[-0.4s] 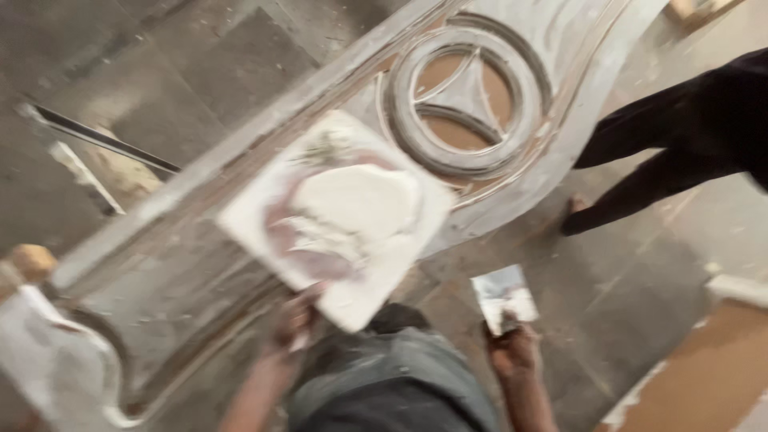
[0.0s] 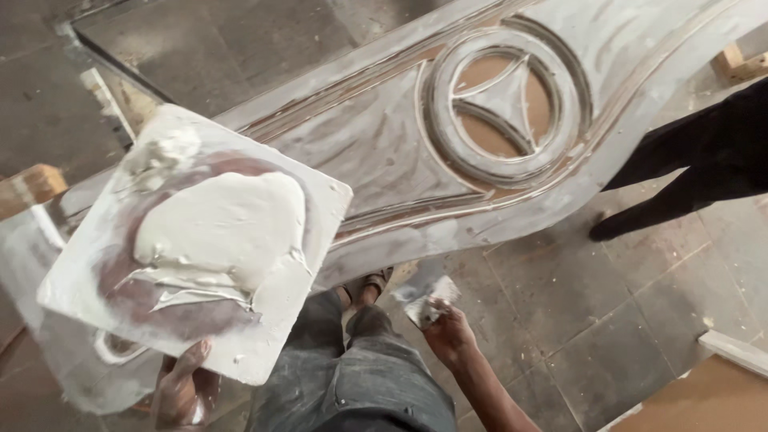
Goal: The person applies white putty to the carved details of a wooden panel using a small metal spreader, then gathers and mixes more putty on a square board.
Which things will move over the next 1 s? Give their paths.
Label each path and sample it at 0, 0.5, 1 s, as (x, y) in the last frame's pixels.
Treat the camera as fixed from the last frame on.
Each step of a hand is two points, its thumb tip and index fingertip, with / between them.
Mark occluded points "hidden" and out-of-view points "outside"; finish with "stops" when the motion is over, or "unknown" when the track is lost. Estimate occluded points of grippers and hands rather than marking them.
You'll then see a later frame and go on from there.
square putty board: (198, 244) (50, 303) outside
small metal spreader: (426, 296) (312, 333) (233, 380)
left hand: (208, 349)/(201, 320) (52, 401)/(61, 376) outside
right hand: (438, 301)/(435, 299) (330, 337)/(327, 336) (237, 388)/(235, 379)

